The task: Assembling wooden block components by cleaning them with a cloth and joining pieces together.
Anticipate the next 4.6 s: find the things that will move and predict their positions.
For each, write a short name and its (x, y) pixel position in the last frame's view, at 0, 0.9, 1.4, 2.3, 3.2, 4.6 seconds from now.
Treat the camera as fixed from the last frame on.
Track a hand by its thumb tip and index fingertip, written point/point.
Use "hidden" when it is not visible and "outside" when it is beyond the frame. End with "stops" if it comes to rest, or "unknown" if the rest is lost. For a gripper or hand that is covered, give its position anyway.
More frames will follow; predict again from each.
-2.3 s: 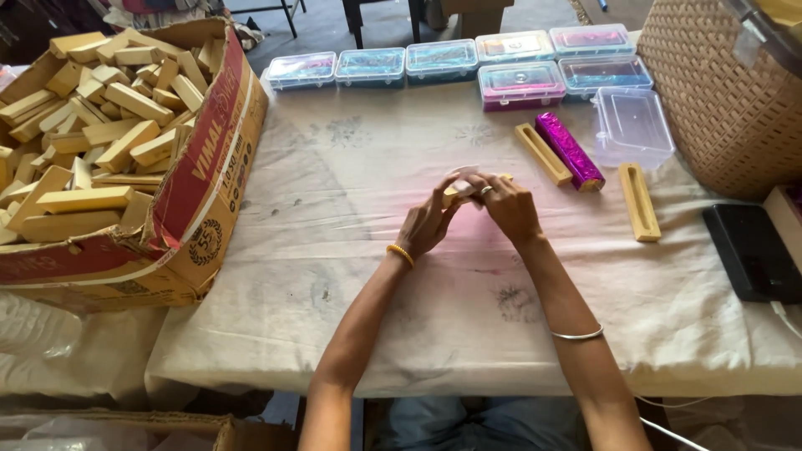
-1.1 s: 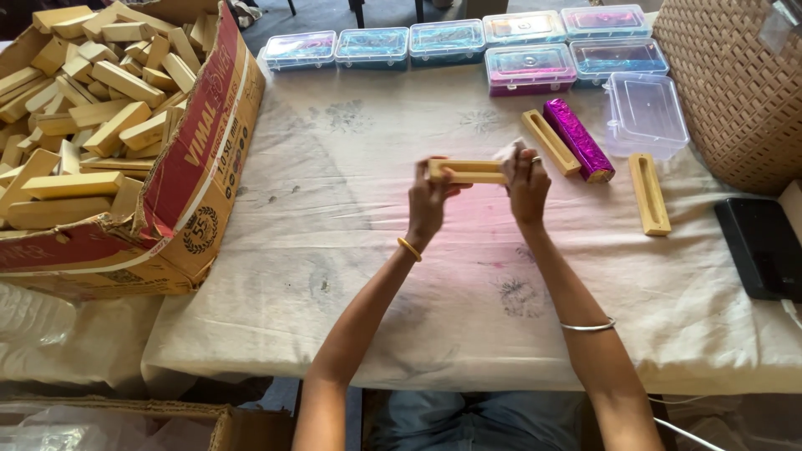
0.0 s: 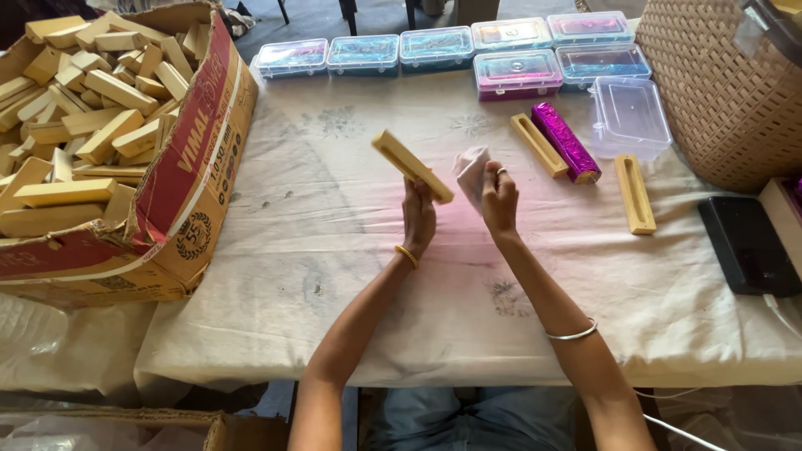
grooved wooden block: (412, 167) (447, 158) (470, 170) (476, 198) (453, 185) (461, 173)
small white cloth: (471, 172) (423, 168) (472, 151) (497, 184) (485, 172) (483, 175)
left hand: (420, 178)/(425, 168) (421, 179)/(437, 188) (477, 211)/(461, 183) (465, 208)/(461, 191) (440, 196)/(430, 174) (429, 178)/(425, 165)
right hand: (490, 164)/(479, 167) (432, 194)/(435, 155) (462, 171)/(492, 135) (502, 156)/(496, 180) (473, 171)/(483, 176) (484, 170)/(489, 165)

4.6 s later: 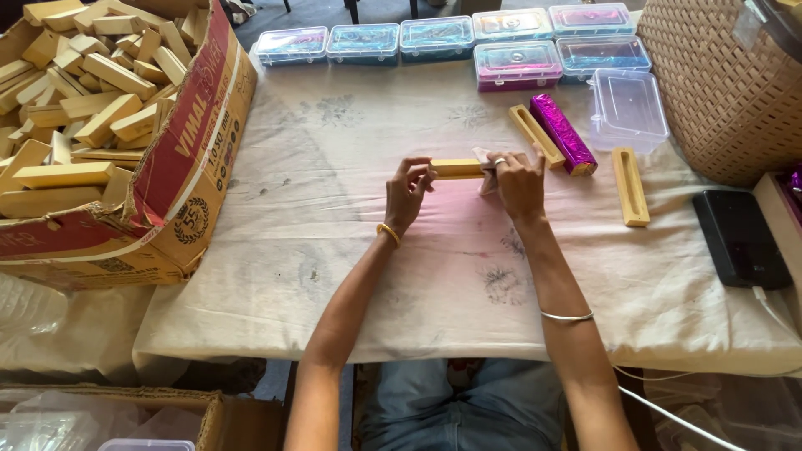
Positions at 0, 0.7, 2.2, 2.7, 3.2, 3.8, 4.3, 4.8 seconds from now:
grooved wooden block: (465, 168) (460, 174) (458, 175) (453, 172) (455, 171) (413, 168) (464, 187) (468, 188)
small white cloth: (486, 170) (455, 169) (467, 177) (479, 171) (485, 164) (468, 177) (464, 165) (486, 167)
left hand: (432, 172)/(429, 159) (439, 181)/(433, 158) (450, 182)/(438, 152) (420, 163)/(420, 151) (431, 165)/(433, 163) (443, 169)/(442, 160) (458, 208)/(453, 178) (456, 204)/(457, 181)
right hand: (488, 165)/(493, 160) (455, 170)/(461, 163) (468, 173)/(466, 160) (488, 161)/(489, 158) (490, 151)/(495, 140) (471, 163)/(470, 165) (460, 178)/(461, 148) (475, 168)/(485, 152)

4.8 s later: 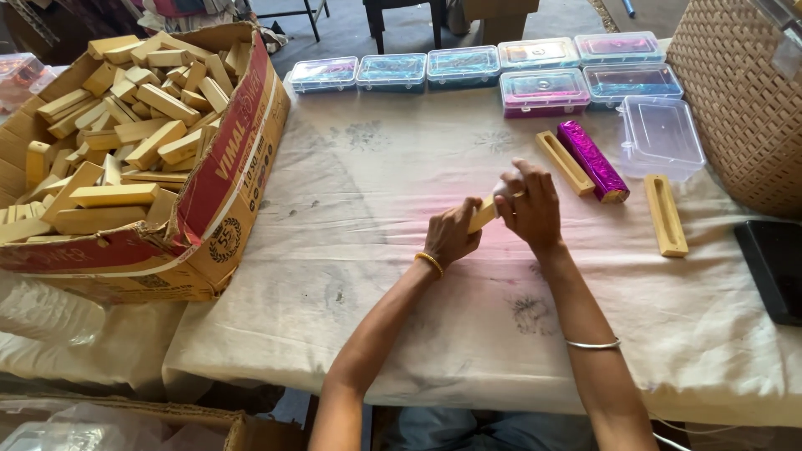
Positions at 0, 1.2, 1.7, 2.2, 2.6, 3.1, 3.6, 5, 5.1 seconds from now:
grooved wooden block: (489, 209) (482, 199) (511, 195) (487, 192) (491, 201) (491, 199) (468, 222) (480, 236) (482, 229)
small white cloth: (506, 189) (489, 194) (464, 201) (512, 188) (474, 193) (467, 193) (461, 218) (497, 243) (500, 235)
left hand: (477, 225)/(478, 202) (465, 206)/(455, 185) (464, 189)/(462, 192) (448, 182)/(451, 184) (453, 189)/(452, 191) (451, 184)/(461, 189) (428, 210)/(443, 202) (439, 211)/(448, 199) (440, 205)/(451, 193)
right hand: (496, 190)/(506, 175) (488, 204)/(482, 180) (477, 214)/(474, 190) (513, 205)/(516, 174) (478, 211)/(473, 177) (464, 213)/(461, 181) (453, 231)/(462, 206) (494, 257)/(508, 228) (495, 248)/(511, 223)

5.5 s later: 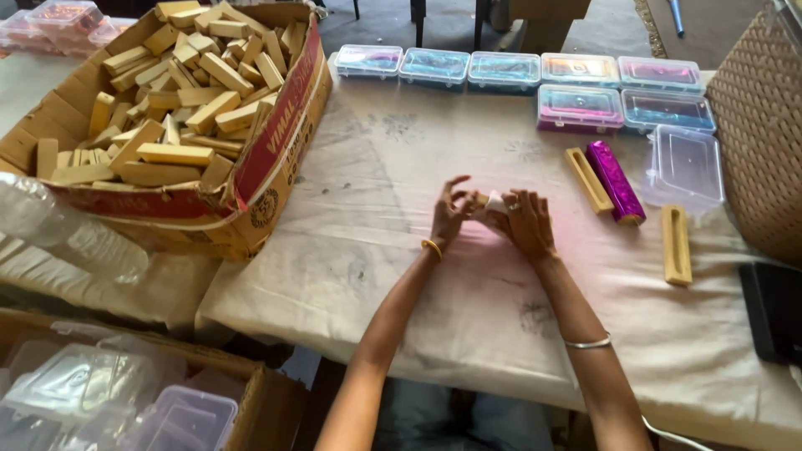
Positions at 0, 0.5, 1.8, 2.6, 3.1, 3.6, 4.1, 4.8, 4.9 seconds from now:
grooved wooden block: (497, 204) (504, 211) (494, 212) (501, 215) (493, 220) (489, 212) (483, 212) (493, 222) (500, 224)
small white cloth: (494, 205) (480, 209) (505, 217) (482, 224) (504, 213) (516, 211) (507, 213) (504, 215) (491, 212)
left hand: (475, 192)/(467, 175) (472, 216)/(472, 184) (461, 213)/(462, 204) (465, 219)/(464, 202) (465, 218)/(459, 198) (456, 214)/(451, 198) (455, 218)/(451, 199) (461, 217)/(460, 206) (462, 215)/(464, 207)
right hand: (488, 215)/(505, 197) (481, 219)/(484, 204) (507, 221)/(507, 212) (492, 221)/(489, 211) (508, 214)/(504, 208) (508, 209)/(513, 209) (500, 219)/(505, 212) (496, 224)/(510, 204) (483, 230)/(502, 201)

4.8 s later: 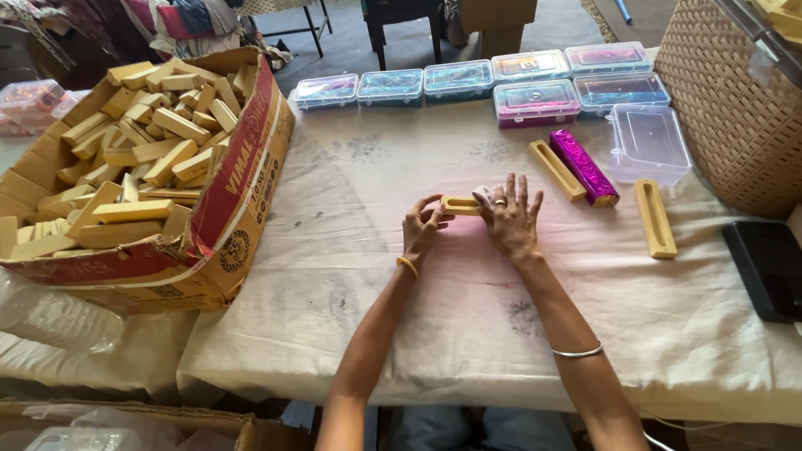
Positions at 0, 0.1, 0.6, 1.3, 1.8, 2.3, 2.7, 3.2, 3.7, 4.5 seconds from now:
small white cloth: (486, 197) (473, 196) (517, 198) (494, 198) (497, 193) (498, 199) (464, 215) (477, 206) (488, 197) (471, 206)
left hand: (441, 205)/(440, 193) (442, 202)/(444, 194) (455, 208)/(447, 197) (456, 214)/(444, 199) (453, 213)/(449, 206) (454, 215)/(455, 200) (447, 220)/(458, 203) (456, 217)/(457, 200) (451, 215)/(443, 196) (443, 210)/(444, 201)
right hand: (479, 208)/(492, 185) (466, 215)/(482, 183) (507, 195)/(514, 186) (476, 210)/(480, 192) (491, 194)/(501, 190) (494, 200)/(502, 203) (446, 225)/(451, 219) (458, 217)/(466, 213) (490, 196)/(497, 201) (472, 207)/(478, 199)

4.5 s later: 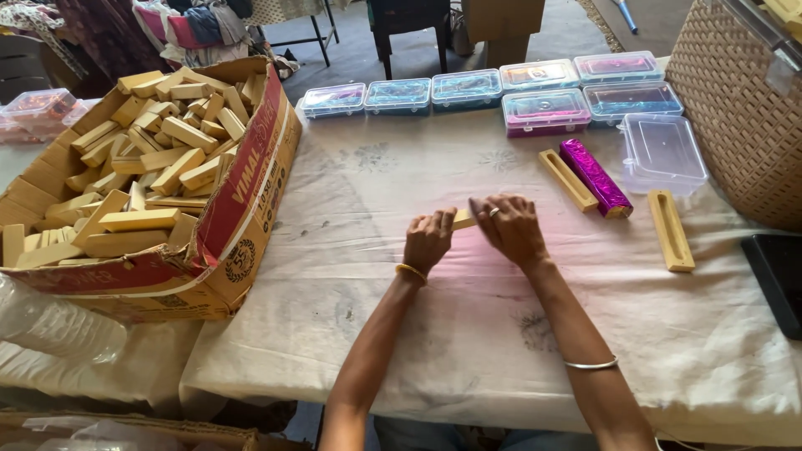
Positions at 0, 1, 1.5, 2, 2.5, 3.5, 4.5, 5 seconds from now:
grooved wooden block: (471, 215) (471, 221) (446, 197) (471, 207) (486, 227) (365, 201) (361, 208) (361, 208)
small white cloth: (477, 212) (510, 210) (461, 229) (455, 208) (509, 193) (547, 195) (480, 216) (464, 223)
grooved wooden block: (568, 180) (568, 180) (568, 180) (568, 180) (568, 180) (556, 173) (487, 214) (490, 215)
left hand: (449, 216)/(450, 207) (457, 218)/(436, 194) (435, 206)/(440, 210) (435, 211)/(463, 228) (483, 241)/(475, 227) (378, 211)/(349, 198) (471, 227)/(460, 211) (462, 227)/(452, 211)
right hand: (479, 213)/(484, 204) (517, 195)/(516, 201) (455, 225)/(460, 212) (463, 220)/(450, 197) (523, 188)/(513, 196) (542, 203)/(560, 188) (486, 218)/(487, 210) (457, 241)/(471, 219)

